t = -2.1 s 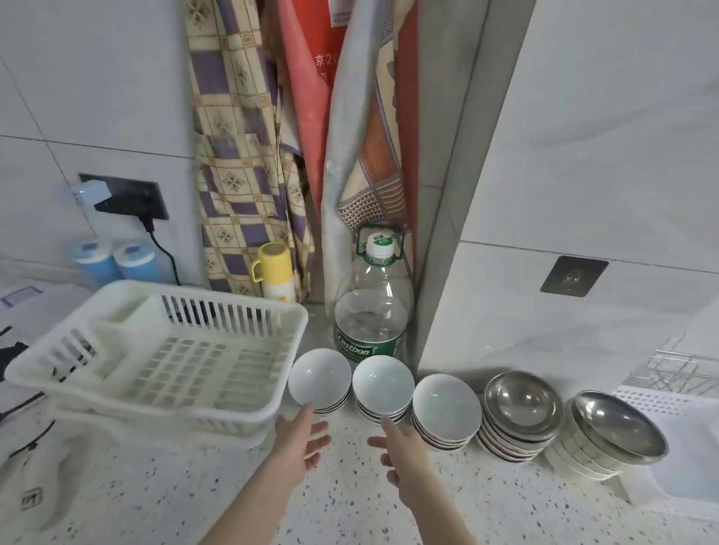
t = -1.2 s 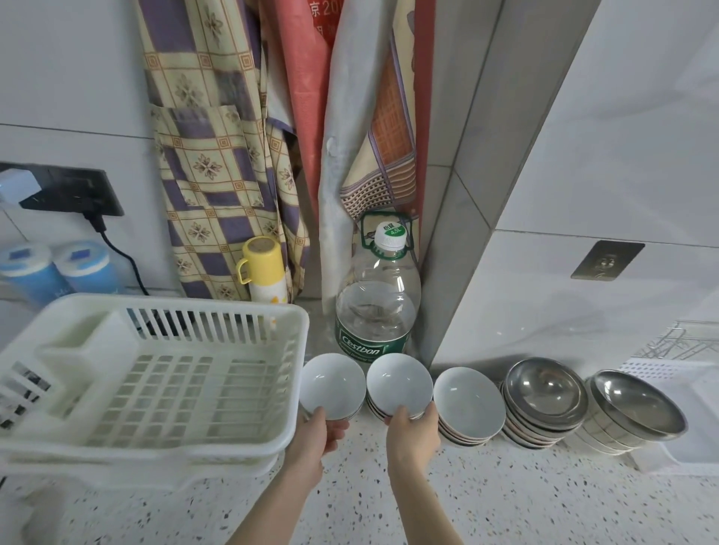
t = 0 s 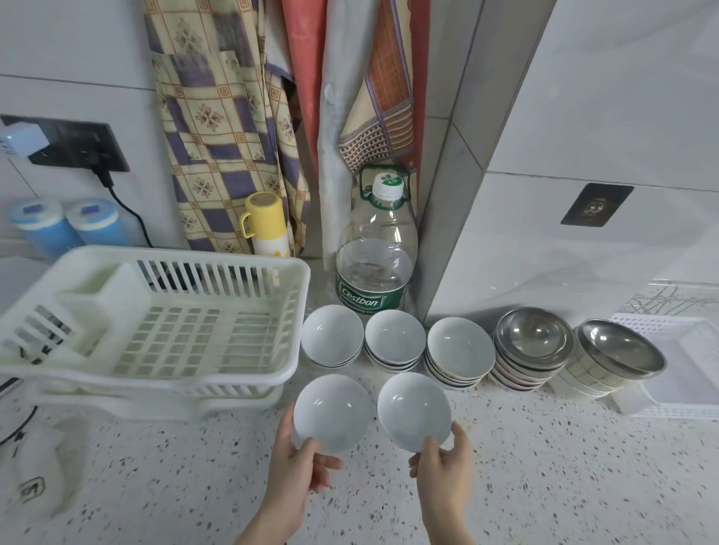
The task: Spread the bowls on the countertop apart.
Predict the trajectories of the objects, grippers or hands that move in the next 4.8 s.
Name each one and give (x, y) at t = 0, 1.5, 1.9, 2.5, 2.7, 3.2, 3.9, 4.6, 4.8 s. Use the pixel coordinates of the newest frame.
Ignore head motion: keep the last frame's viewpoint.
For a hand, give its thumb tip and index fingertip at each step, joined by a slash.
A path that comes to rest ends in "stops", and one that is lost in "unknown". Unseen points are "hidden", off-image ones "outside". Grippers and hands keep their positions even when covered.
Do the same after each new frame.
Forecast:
white ceramic bowl: (333, 414) (322, 403) stops
white ceramic bowl: (415, 411) (393, 407) (395, 410) (394, 410) (393, 409) (394, 407) stops
left hand: (310, 448)/(303, 396) (315, 426)/(304, 412) (318, 432)/(308, 416) (320, 424)/(303, 412) (321, 424)/(303, 411) (321, 424)/(305, 413) (316, 392)/(314, 394) (329, 344)/(320, 348) (325, 349)/(319, 340)
right hand: (431, 440)/(447, 417) (405, 443)/(417, 416) (409, 445)/(420, 415) (406, 444)/(418, 417) (406, 441)/(418, 415) (410, 438)/(419, 407) (427, 416)/(419, 421) (409, 355)/(404, 373) (403, 358)/(394, 370)

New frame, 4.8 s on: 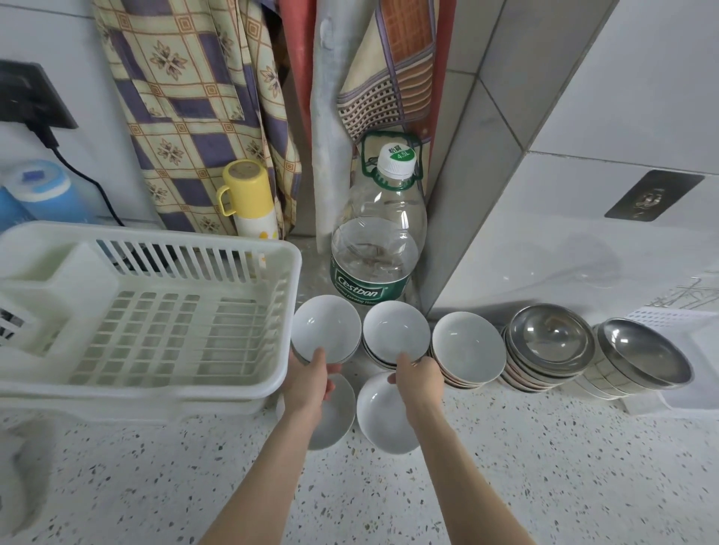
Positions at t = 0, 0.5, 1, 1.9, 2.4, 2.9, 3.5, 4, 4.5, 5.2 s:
white ceramic bowl: (326, 328) (326, 328) (325, 326) (340, 446) (226, 514) (125, 479) (133, 455) stops
white ceramic bowl: (395, 331) (396, 333) (395, 329) (442, 438) (386, 499) (239, 484) (234, 461) (229, 459) stops
left hand: (318, 347)/(311, 337) (313, 351)/(312, 336) (315, 359)/(321, 352) (327, 487)/(301, 443) outside/(190, 514) (98, 528)/(89, 470) (109, 499)/(101, 441) (109, 491)/(100, 437) (110, 490)/(103, 436) (115, 495)/(110, 440)
right hand: (404, 358)/(395, 371) (409, 358)/(405, 356) (413, 358)/(406, 349) (467, 487)/(458, 460) (413, 542)/(399, 517) (266, 519)/(262, 479) (249, 504)/(265, 457) (244, 505)/(261, 460) (243, 499)/(262, 463) (240, 497)/(261, 464)

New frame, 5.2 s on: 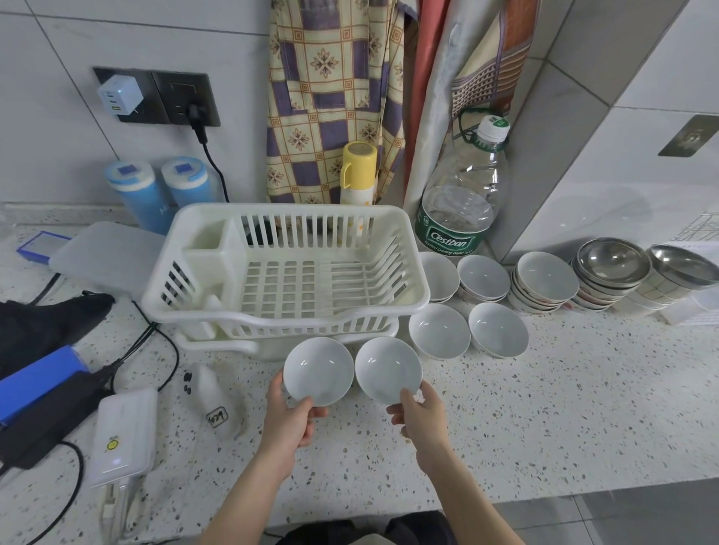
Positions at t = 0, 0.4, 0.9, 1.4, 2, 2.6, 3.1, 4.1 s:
bluish-white ceramic bowl: (483, 275) (483, 275) (483, 275) (483, 275) (483, 275) (481, 277) (484, 277) (513, 282)
left hand: (309, 401)/(291, 365) (308, 398)/(289, 363) (329, 369)/(329, 363) (448, 318)/(430, 310) (427, 294)/(433, 299) (423, 304)/(423, 300) (428, 297)/(414, 273) (445, 306)/(432, 298)
right hand: (404, 394)/(407, 375) (403, 390)/(406, 373) (456, 372)/(445, 374) (554, 313)/(546, 313) (509, 301)/(505, 305) (497, 299)/(489, 301) (498, 302)/(485, 301) (526, 312)/(519, 312)

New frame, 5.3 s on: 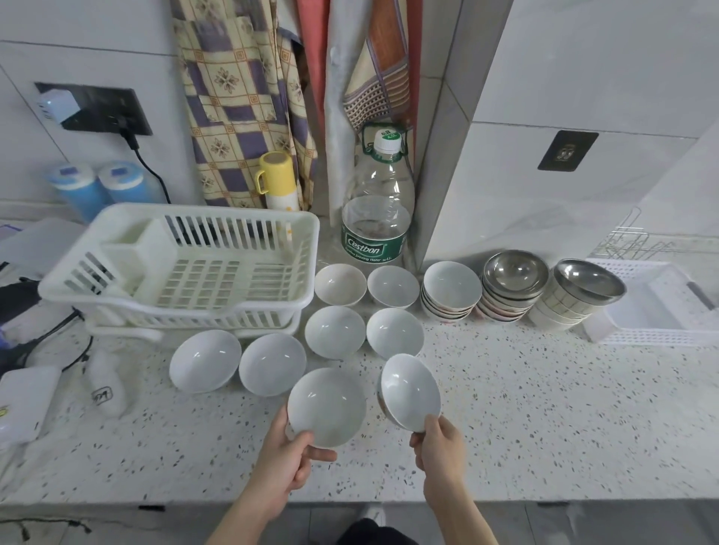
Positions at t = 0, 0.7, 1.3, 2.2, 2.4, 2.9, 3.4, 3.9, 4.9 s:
off-white ceramic bowl: (327, 407) (330, 402) (330, 397) (335, 395) (333, 394) (333, 394) (332, 394) (327, 389) (327, 389)
left hand: (307, 436)/(306, 392) (314, 427)/(292, 378) (314, 421)/(286, 373) (323, 417)/(296, 371) (322, 416)/(297, 371) (320, 410)/(298, 369) (316, 409)/(297, 368) (356, 363)/(359, 372) (428, 299)/(421, 275)
right hand: (427, 426)/(414, 430) (440, 424)/(426, 426) (434, 422)/(420, 421) (425, 420)/(418, 407) (422, 421)/(416, 409) (420, 425)/(414, 412) (417, 419)/(412, 413) (475, 401)/(468, 399) (494, 331)/(484, 328)

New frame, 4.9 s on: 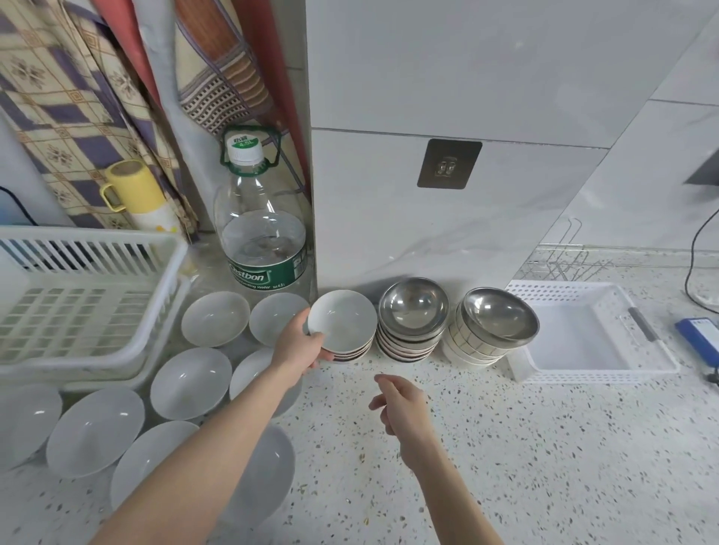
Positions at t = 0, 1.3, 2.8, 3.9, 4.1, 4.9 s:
white bowl with orange pattern outside: (342, 320) (283, 342) (237, 372) (223, 402) (236, 416) (331, 493)
white bowl with red emblem: hidden (346, 326) (359, 394) (340, 400) stops
left hand: (315, 338)/(313, 306) (257, 369)/(258, 332) (211, 409)/(219, 369) (195, 440)/(207, 403) (200, 452)/(214, 408) (292, 495)/(310, 451)
right hand: (382, 381)/(374, 375) (361, 353)/(354, 351) (382, 429)/(383, 390) (353, 426)/(358, 405) (350, 419)/(359, 404) (368, 510)/(363, 486)

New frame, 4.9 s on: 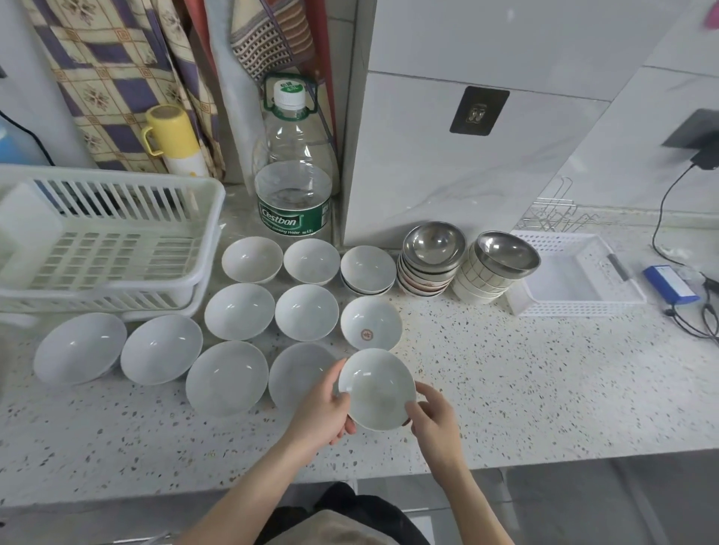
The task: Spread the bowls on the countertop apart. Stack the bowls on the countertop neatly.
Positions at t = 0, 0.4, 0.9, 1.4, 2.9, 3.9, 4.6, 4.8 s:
white ceramic bowl: (367, 269) (367, 269) (367, 269) (367, 269) (368, 269) (366, 328) (383, 323) (387, 325)
stainless steel bowl: (434, 246) (434, 246) (434, 246) (434, 246) (433, 247) (463, 337) (432, 331) (429, 328)
left hand: (344, 391)/(358, 357) (382, 434)/(350, 355) (373, 433)/(362, 362) (375, 402)/(343, 350) (346, 279)/(344, 263) (333, 346)/(336, 315) (354, 348)/(351, 316) (362, 351)/(354, 321)
right hand: (406, 401)/(400, 385) (412, 409)/(405, 389) (409, 403)/(402, 382) (407, 392)/(403, 384) (465, 257)/(463, 254) (480, 370)/(489, 353) (461, 346)/(460, 331) (456, 347)/(455, 330)

